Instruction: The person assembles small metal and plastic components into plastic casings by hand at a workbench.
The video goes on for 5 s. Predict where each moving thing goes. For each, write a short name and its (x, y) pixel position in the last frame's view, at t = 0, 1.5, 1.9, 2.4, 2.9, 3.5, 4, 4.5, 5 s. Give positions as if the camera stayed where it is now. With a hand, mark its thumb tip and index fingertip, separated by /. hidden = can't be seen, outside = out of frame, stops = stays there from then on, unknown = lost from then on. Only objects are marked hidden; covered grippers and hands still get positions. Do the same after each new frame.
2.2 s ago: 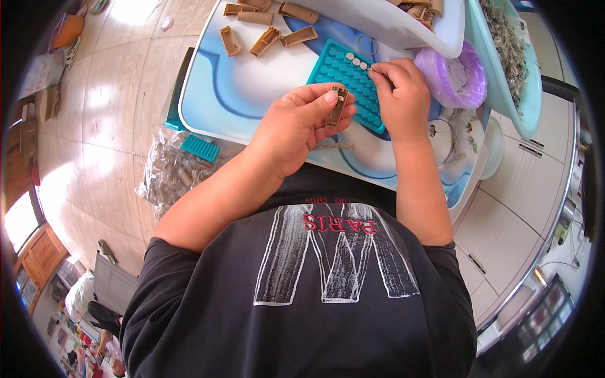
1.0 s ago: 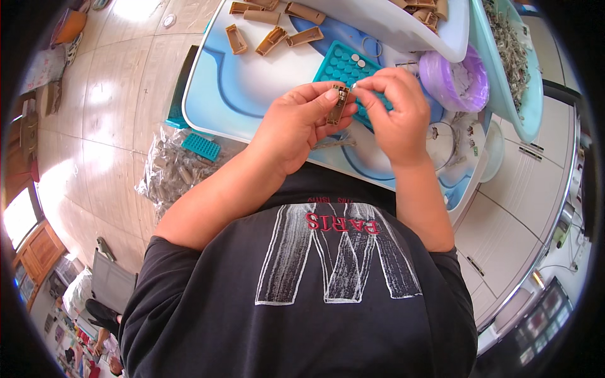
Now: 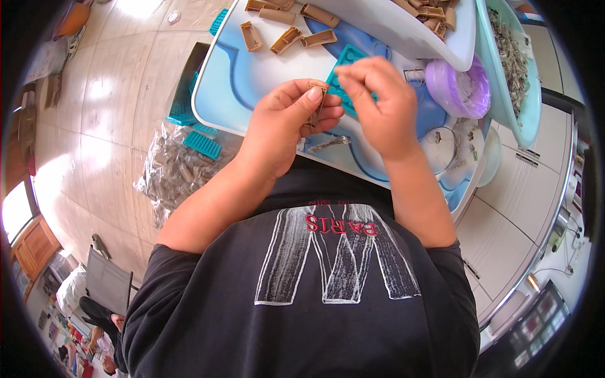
brown casing half with metal insert: (316, 104) (361, 128) (367, 124) (373, 138) (371, 116) (389, 128) (371, 127) (371, 136) (367, 135)
empty brown casing half: (319, 39) (370, 131) (373, 124) (374, 137) (370, 114) (388, 127) (369, 126) (371, 136) (368, 135)
left hand: (316, 87)/(328, 88) (358, 94)/(382, 113) (377, 125)/(382, 110) (378, 148)/(383, 104) (375, 111)/(376, 84) (384, 133)/(388, 103) (370, 115)/(380, 99) (371, 117)/(384, 114) (368, 114)/(381, 117)
right hand: (342, 81)/(345, 76) (361, 154)/(388, 112) (358, 153)/(382, 111) (383, 136)/(380, 124) (359, 147)/(377, 125) (388, 143)/(387, 134) (467, 99)/(465, 97) (459, 80)/(453, 70) (461, 76)/(461, 67)

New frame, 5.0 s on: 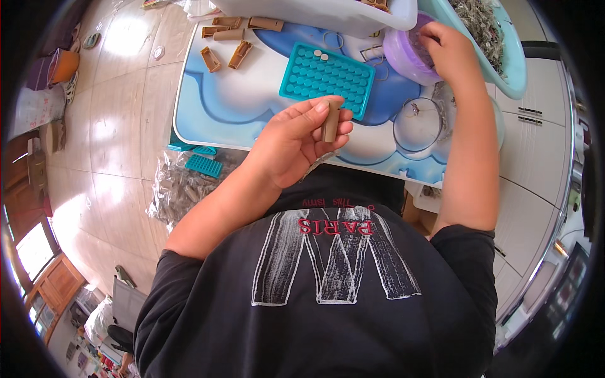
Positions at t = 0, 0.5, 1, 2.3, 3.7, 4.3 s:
brown casing half with metal insert: (330, 122) (338, 123) (340, 126) (344, 131) (347, 133) (357, 135)
empty brown casing half: (332, 122) (339, 123) (340, 126) (346, 131) (349, 133) (359, 135)
small clear plastic piece: hidden (449, 42) (358, 114) (358, 123) (355, 123) hidden
left hand: (322, 100)/(341, 101) (329, 103)/(348, 104) (328, 105)/(350, 107) (340, 113)/(356, 117) (340, 115)/(359, 118) (341, 113)/(352, 114)
right hand: (423, 42)/(423, 34) (455, 43)/(451, 38) (368, 119)/(371, 110) (369, 127)/(370, 122) (365, 126)/(367, 122) (353, 145)/(377, 152)

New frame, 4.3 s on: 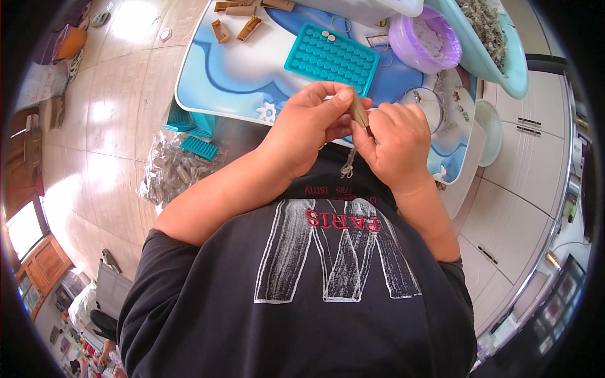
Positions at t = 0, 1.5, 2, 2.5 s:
left hand: (345, 87)/(356, 92) (192, 62)/(181, 58) stops
right hand: (355, 122)/(379, 130) (497, 168)/(497, 163) (351, 115)/(351, 91) (345, 119)/(345, 94)

